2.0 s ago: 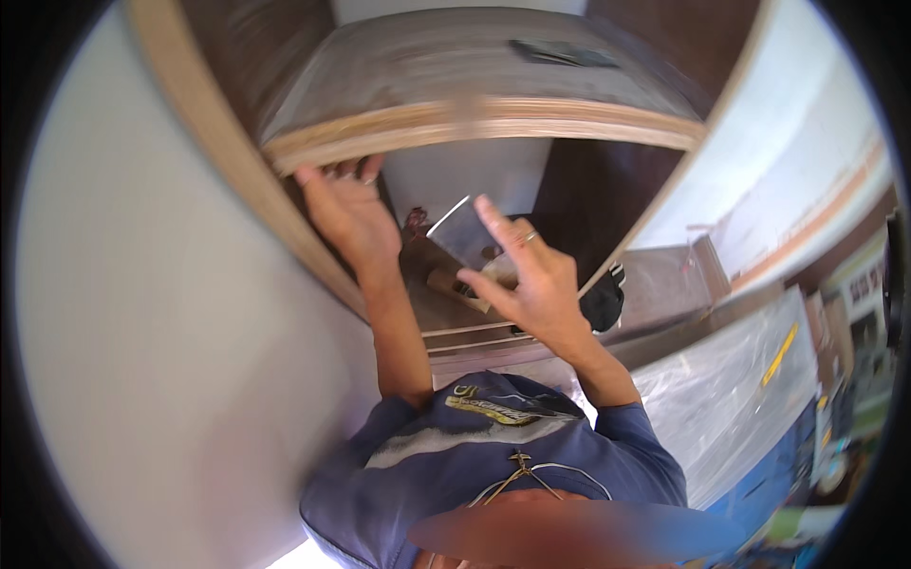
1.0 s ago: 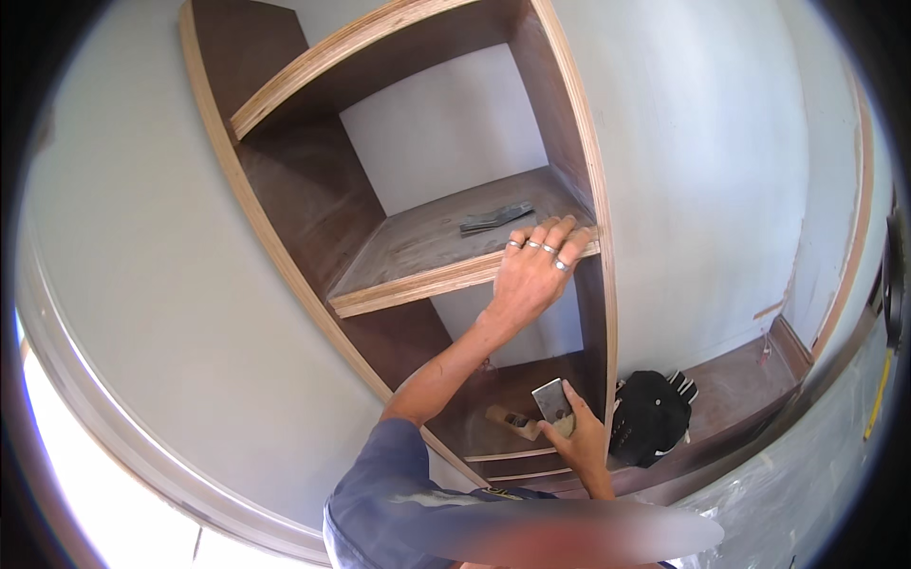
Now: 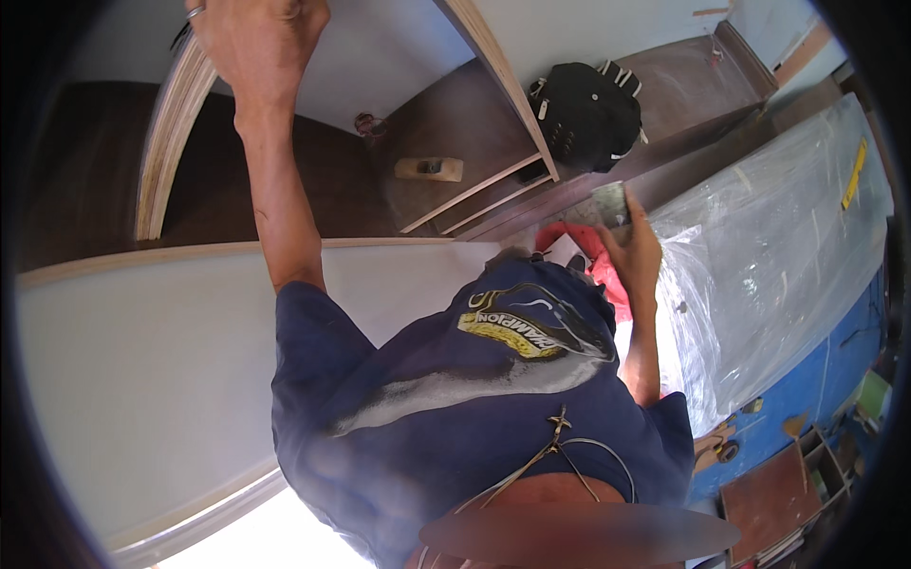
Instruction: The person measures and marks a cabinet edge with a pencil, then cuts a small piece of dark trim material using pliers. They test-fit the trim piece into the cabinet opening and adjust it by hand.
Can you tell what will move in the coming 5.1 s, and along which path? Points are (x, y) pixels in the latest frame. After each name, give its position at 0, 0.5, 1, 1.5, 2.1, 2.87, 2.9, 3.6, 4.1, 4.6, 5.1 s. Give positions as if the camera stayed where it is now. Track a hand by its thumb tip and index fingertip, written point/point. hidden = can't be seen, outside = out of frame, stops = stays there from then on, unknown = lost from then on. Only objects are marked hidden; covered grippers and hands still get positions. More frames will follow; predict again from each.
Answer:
flat metal plane blade: (602, 206) (649, 222) (601, 261) (630, 290) (657, 419) (669, 497) (674, 500) (713, 495) (763, 508) (763, 518) (785, 539)
wooden hand plane: (428, 169) (427, 163) (426, 158) (457, 159) (674, 397) (688, 472) (693, 471) (761, 478) (782, 494) (797, 492) (823, 487)
left hand: outside (468, 107)/(492, 93) (425, 174)/(440, 139) (468, 171)/(475, 133) (687, 358)/(697, 362) (705, 457)/(698, 464) (709, 456)/(702, 463) (773, 456)/(771, 458) (796, 475)/(792, 475) (808, 479)/(803, 477) (825, 484)/(822, 479)
right hand: (599, 228)/(628, 183) (626, 242)/(660, 228) (576, 273)/(621, 261) (608, 300)/(656, 296) (649, 418)/(667, 430) (664, 493)/(667, 505) (673, 496)/(677, 508) (719, 497)/(720, 497) (770, 511)/(771, 509) (770, 521)/(768, 517) (790, 536)/(783, 540)

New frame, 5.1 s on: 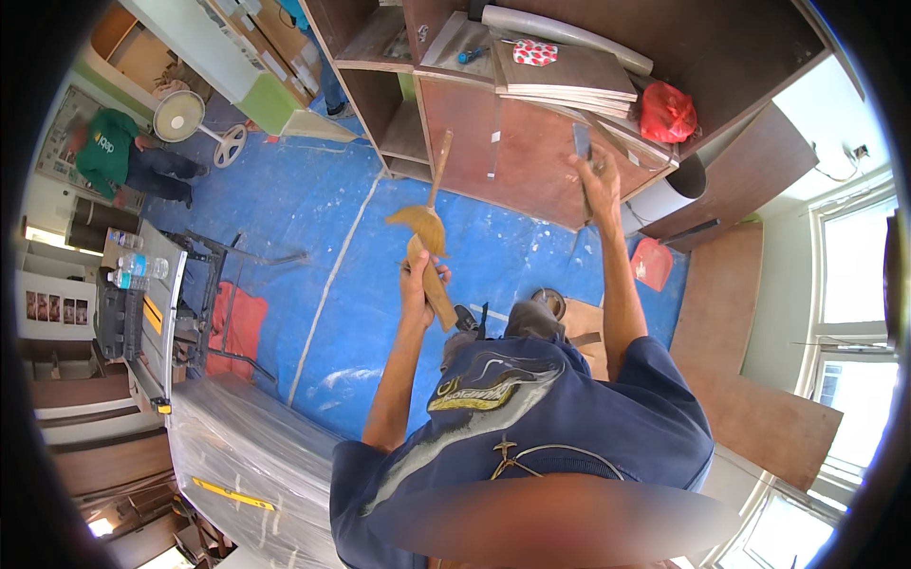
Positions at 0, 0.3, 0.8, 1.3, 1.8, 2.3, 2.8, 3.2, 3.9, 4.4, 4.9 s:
flat metal plane blade: (582, 145) (580, 76) (579, 64) (592, 80) stops
wooden hand plane: (431, 284) (413, 261) (450, 132) (532, 44) (513, 27) (515, 24) (516, 21) (517, 19) (545, 55) stops
dark brown trim strip: (584, 339) (584, 339) (584, 339) (584, 339) (584, 339) (576, 336) (577, 340) (584, 328) (464, 131) (387, 90) (344, 28)
left hand: (420, 254)/(423, 254) (404, 229)/(405, 233) (466, 118)/(445, 107) (545, 62)/(547, 36) (526, 46)/(525, 28) (539, 20)/(532, 6) (523, 11)/outside (537, 33)/(527, 17) (464, 142)/(477, 144) (343, 111)/(350, 110) (306, 42)/(302, 37)
right hand: (571, 159)/(585, 149) (569, 85)/(593, 75) (568, 70)/(591, 61) (533, 260)/(551, 256) (509, 324)/(511, 328) (552, 337)/(552, 343) (557, 345)/(554, 351) (581, 344)/(573, 344) (447, 184)/(441, 185) (408, 82)/(419, 73) (379, 22)/(388, 17)

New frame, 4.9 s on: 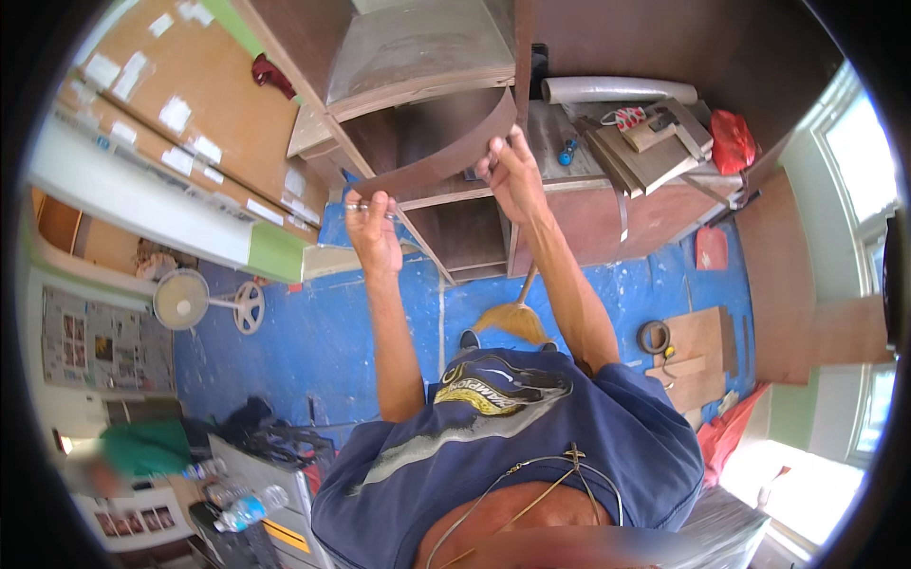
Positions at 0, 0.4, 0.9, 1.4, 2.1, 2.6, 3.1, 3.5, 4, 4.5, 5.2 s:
dark brown trim strip: (441, 162) (418, 98) (423, 97) (432, 91) (425, 95) (417, 86) (419, 87) (424, 95) (429, 98) (427, 94) (424, 89)
left hand: (378, 195)/(364, 189) (347, 129)/(333, 124) (358, 121)/(328, 132) (367, 115)/(350, 135) (369, 117)/(360, 130) (389, 97)/(378, 98) (389, 100)/(373, 99) (403, 97)/(382, 96) (404, 97)/(388, 92) (400, 96)/(383, 92) (398, 93)/(396, 98)
right hand: (490, 142)/(497, 131) (479, 95)/(487, 102) (491, 91)/(492, 99) (500, 87)/(504, 93) (488, 88)/(491, 98) (487, 83)/(480, 97) (495, 84)/(479, 94) (509, 83)/(493, 93) (515, 82)/(498, 98) (514, 83)/(496, 93) (507, 77)/(488, 92)

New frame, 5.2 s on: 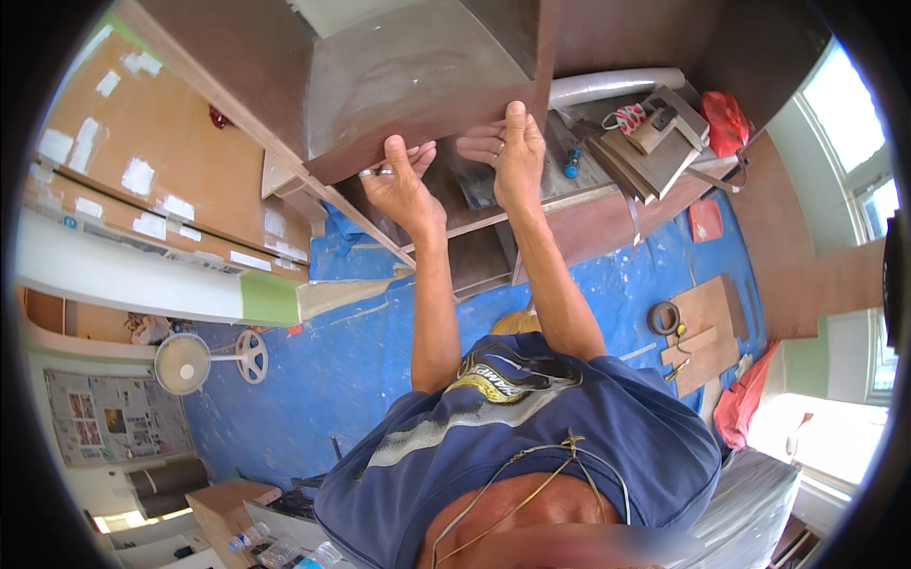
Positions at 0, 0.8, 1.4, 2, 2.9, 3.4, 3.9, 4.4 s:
dark brown trim strip: (420, 125) (429, 116) (438, 117) (424, 135) (422, 131) (423, 136) (424, 128) (421, 121)
left hand: (393, 136)/(388, 140) (408, 130)/(407, 137) (418, 135)/(416, 130) (404, 145)/(389, 137) (430, 125)/(400, 121) (433, 123)/(404, 119) (432, 135)/(392, 162) (485, 116)/(397, 128)
right hand: (518, 102)/(494, 120) (539, 97)/(513, 114) (545, 103)/(519, 117) (524, 112)/(504, 118) (527, 109)/(502, 118) (498, 127)/(507, 122) (491, 108)/(499, 104) (495, 102)/(503, 99)

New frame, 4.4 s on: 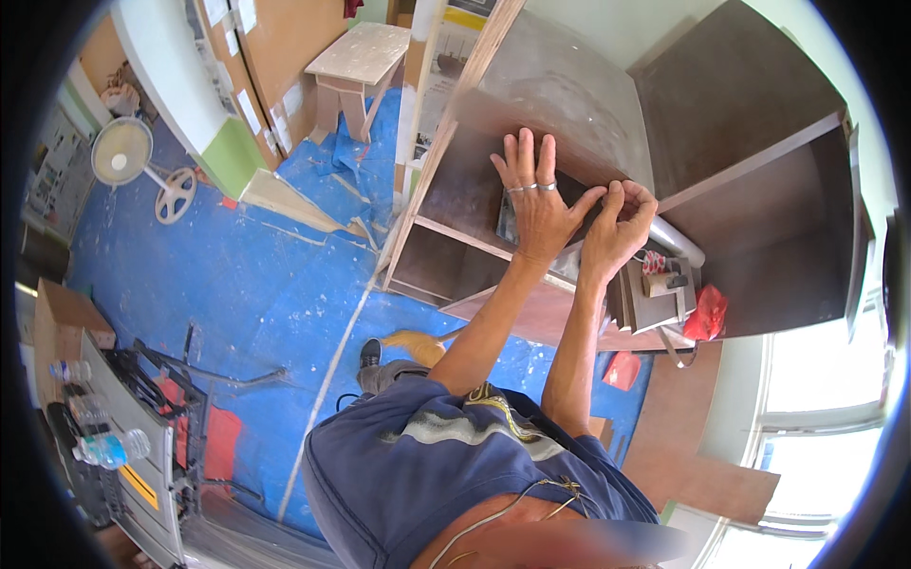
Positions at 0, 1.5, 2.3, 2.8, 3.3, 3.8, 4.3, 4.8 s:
yellow pencil: hidden (759, 561) (526, 158) (519, 153) stops
left hand: (597, 186)/(544, 134) (596, 196)/(500, 108) (609, 203)/(561, 135) (603, 203)/(548, 136) (605, 205)/(545, 134) (606, 205)/(542, 132) (609, 207)/(548, 130) (605, 213)/(554, 131)
right hand: (616, 185)/(620, 187) outside/(734, 568) (514, 136)/(515, 121) (505, 135)/(506, 120) (504, 137)/(505, 122) (503, 142)/(504, 127) (497, 141)/(505, 127) (495, 138)/(506, 127)

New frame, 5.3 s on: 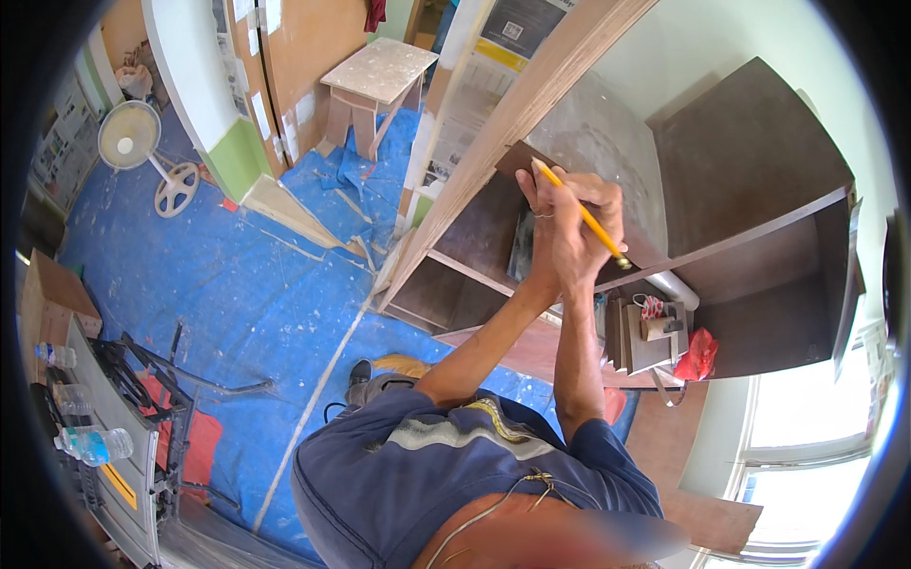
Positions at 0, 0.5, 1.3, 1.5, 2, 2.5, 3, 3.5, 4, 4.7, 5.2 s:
yellow pencil: (582, 212) (670, 243) (555, 201) (554, 199) (553, 200) (552, 203) (550, 202) (564, 207) (639, 234) (636, 231) (640, 225)
left hand: (610, 241)/(551, 177) (625, 249)/(547, 164) (624, 235)/(564, 169) (629, 247)/(555, 170) (625, 249)/(561, 173) (622, 253)/(564, 176) (623, 253)/(570, 177) (621, 251)/(574, 177) (619, 241)/(550, 163) (622, 231)/(553, 155) (626, 232)/(560, 153)
right hand: (558, 195)/(565, 194) (665, 223)/(662, 211) (536, 178)/(549, 180) (535, 177)/(548, 178) (532, 180)/(546, 179) (534, 179)/(547, 179) (534, 180)/(544, 179) (552, 180)/(560, 178) (627, 215)/(632, 207) (625, 212)/(625, 209) (627, 206)/(629, 205)

